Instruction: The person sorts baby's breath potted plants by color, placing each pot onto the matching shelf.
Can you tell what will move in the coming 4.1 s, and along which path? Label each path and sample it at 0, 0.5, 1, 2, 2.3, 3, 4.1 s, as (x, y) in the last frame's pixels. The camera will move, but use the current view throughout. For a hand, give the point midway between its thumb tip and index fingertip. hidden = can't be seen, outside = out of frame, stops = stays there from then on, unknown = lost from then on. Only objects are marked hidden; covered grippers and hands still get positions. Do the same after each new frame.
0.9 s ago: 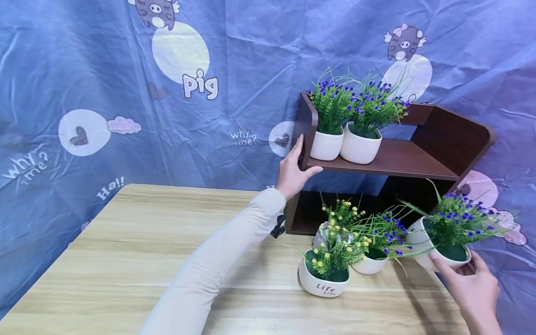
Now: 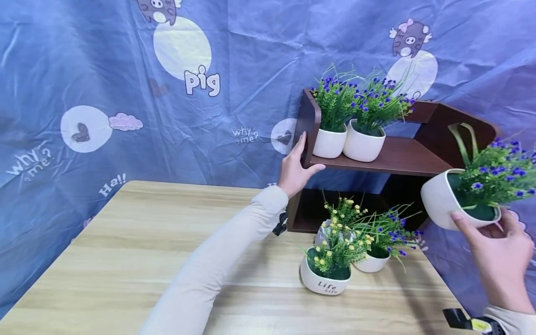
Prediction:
white pot with purple flowers: (469, 194) (456, 163) (432, 139) (405, 134) stops
right hand: (481, 212) (470, 176) (443, 149) (418, 136) (414, 141) (413, 143) (419, 157)

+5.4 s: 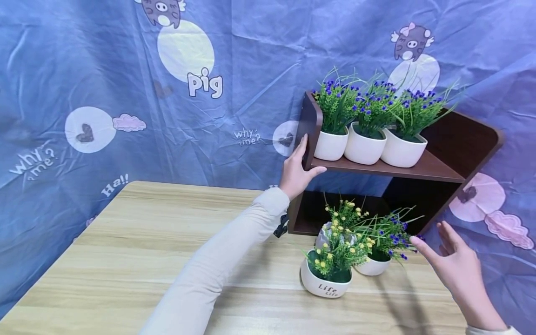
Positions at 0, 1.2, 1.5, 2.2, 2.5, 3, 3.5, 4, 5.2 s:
white pot with purple flowers: (375, 253) (375, 253) (375, 253) (376, 254) (377, 254) (381, 253) (405, 241) (431, 224) (478, 161)
right hand: (440, 232) (399, 274) (389, 272) (386, 261) (385, 262) (388, 261) (410, 257) (435, 241) (488, 177)

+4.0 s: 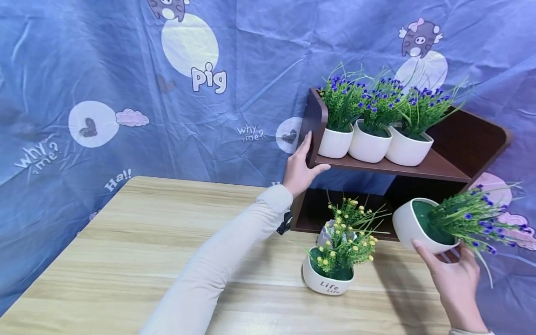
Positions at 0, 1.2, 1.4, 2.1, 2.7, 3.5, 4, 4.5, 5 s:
white pot with purple flowers: (435, 223) (486, 161) (487, 150) (474, 139) (467, 140) (457, 143) (452, 141) stops
right hand: (439, 240) (496, 177) (499, 167) (487, 147) (474, 147) (471, 158) (458, 164) (455, 171) (455, 171)

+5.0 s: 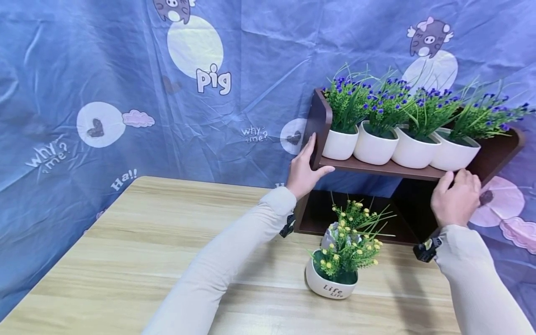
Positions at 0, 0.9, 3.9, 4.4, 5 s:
marbled gray pot with yellow flowers: (339, 230) (339, 230) hidden (357, 235) (374, 244)
right hand: (464, 174) (452, 186) unknown

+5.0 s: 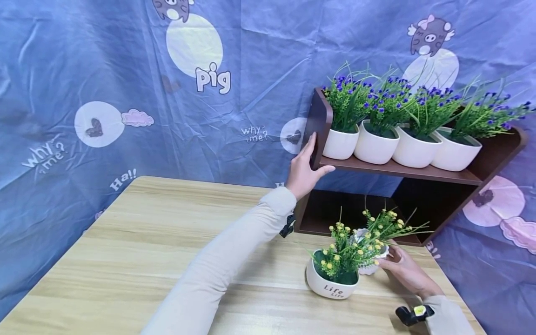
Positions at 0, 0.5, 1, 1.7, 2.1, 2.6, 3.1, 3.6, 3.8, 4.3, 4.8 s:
marbled gray pot with yellow flowers: (374, 244) (385, 229) (391, 211) (390, 206) (388, 207) stops
right hand: (386, 251) (398, 237) (403, 217) (399, 206) (396, 207) (394, 210) (400, 213) (401, 216) (402, 219) (399, 231) (391, 260)

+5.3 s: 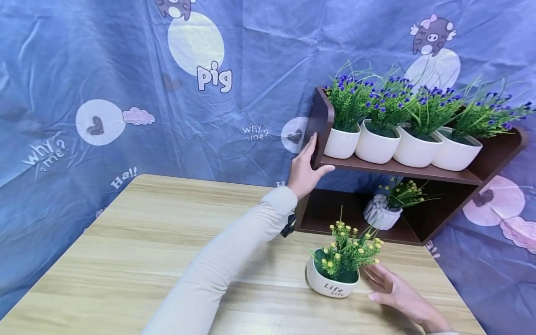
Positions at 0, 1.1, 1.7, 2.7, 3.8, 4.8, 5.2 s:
white "Life" pot with yellow flowers: (334, 270) (334, 270) (337, 270) (344, 224) (334, 202) stops
right hand: (376, 280) (358, 276) (359, 276) (365, 230) (352, 204) (356, 206) (358, 205)

